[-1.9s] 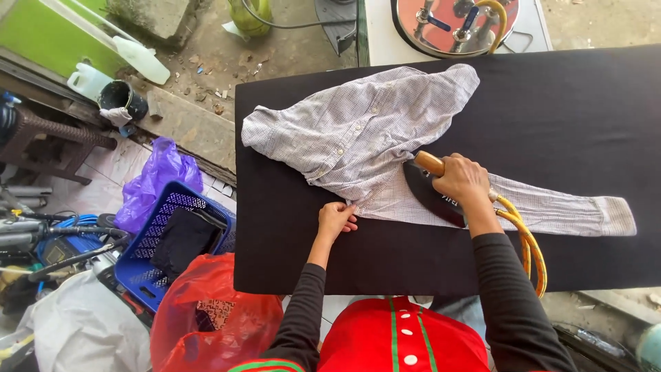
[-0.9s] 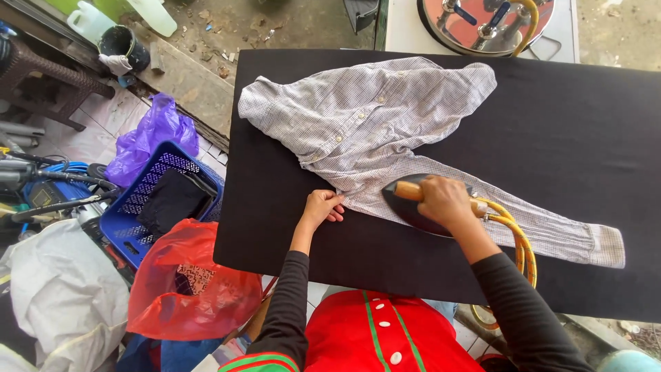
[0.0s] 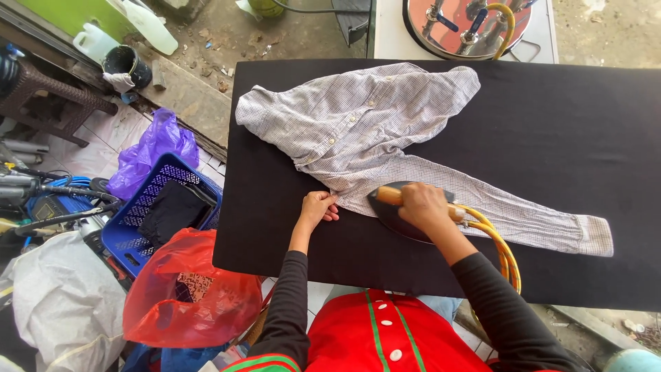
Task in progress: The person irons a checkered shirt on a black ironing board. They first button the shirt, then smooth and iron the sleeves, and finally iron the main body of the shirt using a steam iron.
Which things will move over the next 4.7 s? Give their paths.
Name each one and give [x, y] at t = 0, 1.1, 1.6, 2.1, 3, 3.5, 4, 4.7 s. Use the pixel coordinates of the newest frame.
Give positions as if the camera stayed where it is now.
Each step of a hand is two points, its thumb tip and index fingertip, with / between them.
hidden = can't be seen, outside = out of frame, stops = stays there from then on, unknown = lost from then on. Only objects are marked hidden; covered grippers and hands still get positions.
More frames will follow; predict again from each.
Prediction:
black steam iron with wooden handle: [409, 209] [416, 210] [526, 227] [508, 222] [523, 221] [524, 219] [566, 241] [603, 222]
right hand: [405, 205]/[408, 200] [403, 210]/[408, 205] [535, 218]/[542, 216] [515, 212]/[519, 206] [540, 207]/[546, 204] [540, 205]/[545, 202] [581, 228]/[587, 227] [621, 213]/[622, 210]

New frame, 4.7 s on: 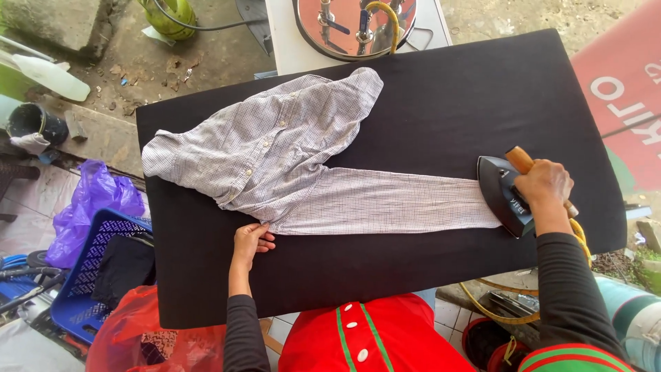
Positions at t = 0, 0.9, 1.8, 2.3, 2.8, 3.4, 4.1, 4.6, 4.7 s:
checkered button-up shirt: [274, 157] [287, 179] [393, 162] [402, 167] [395, 170] [396, 172] [394, 176] [385, 183] [381, 188]
black steam iron with wooden handle: [508, 194] [539, 160] stops
left hand: [268, 223]/[272, 232] [279, 255]/[281, 268] [314, 244]/[326, 240] [329, 279]/[326, 273] [261, 199]/[254, 194] [272, 125]/[262, 124] [284, 238]/[290, 242] [297, 302]/[293, 305] [278, 264]/[283, 267]
right hand: [526, 179]/[528, 175] [396, 209]/[397, 203] [501, 148]/[522, 136] [430, 213]/[425, 215] [492, 202]/[505, 193] [503, 221]/[514, 217] [511, 221]/[518, 226] [502, 226]/[510, 228] [506, 219]/[512, 225]

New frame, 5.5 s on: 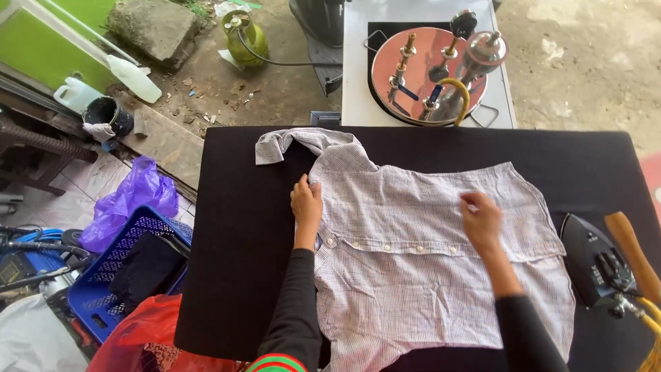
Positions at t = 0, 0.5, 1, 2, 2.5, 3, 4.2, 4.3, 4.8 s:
checkered button-up shirt: [429, 253] [415, 243] [418, 249] [424, 240] [424, 248] [421, 253] [421, 250] [418, 250] [415, 252]
left hand: [314, 185]/[305, 178] [309, 186]/[306, 185] [312, 185]/[309, 183] [313, 169]/[308, 172] [301, 234]/[294, 225] [299, 235]/[293, 226] [282, 229]/[280, 234] [279, 230]/[277, 234] [293, 302]/[292, 316]
right hand: [462, 203]/[462, 196] [360, 159]/[365, 162] [378, 157]/[376, 154] [489, 199]/[504, 186] outside unknown

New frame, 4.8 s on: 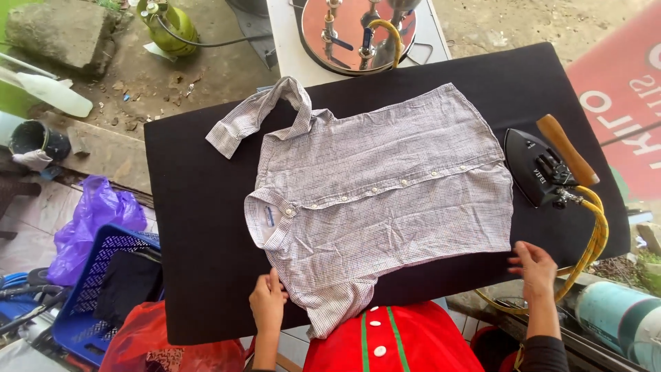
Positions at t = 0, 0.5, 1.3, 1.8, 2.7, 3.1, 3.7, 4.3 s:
left hand: [276, 270]/[279, 283] [292, 287]/[289, 303] [284, 280]/[274, 284] [284, 279]/[275, 283] [284, 279]/[276, 284] [281, 273]/[271, 275] [349, 140]/[335, 123] [338, 155]/[326, 138]
right hand: [517, 243]/[518, 243] [521, 240]/[526, 244] [505, 176]/[511, 175] [478, 168]/[472, 169] [494, 161]/[488, 162] [455, 136]/[463, 121] [460, 99]/[467, 94] [472, 177]/[475, 172]

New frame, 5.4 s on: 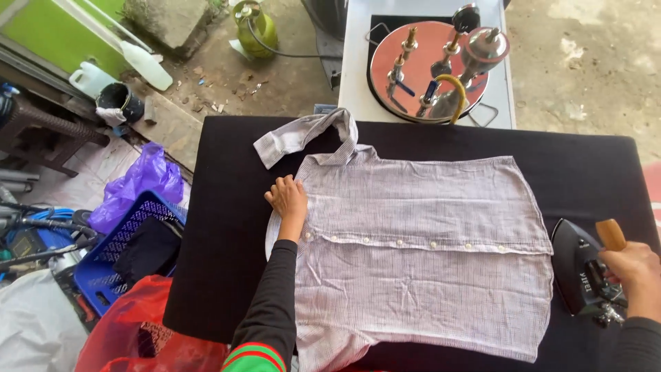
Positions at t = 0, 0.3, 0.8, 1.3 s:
checkered button-up shirt: [411, 248] [412, 246] [403, 244] [386, 234]
black steam iron with wooden handle: [587, 269] [592, 271] [387, 214] [322, 192]
left hand: [300, 181]/[293, 178] [301, 173]/[295, 177] [298, 169]/[295, 174] [289, 174]/[292, 177]
right hand: [602, 251]/[606, 257] [622, 263]/[619, 273] [387, 203]/[394, 194] [319, 175]/[322, 171]

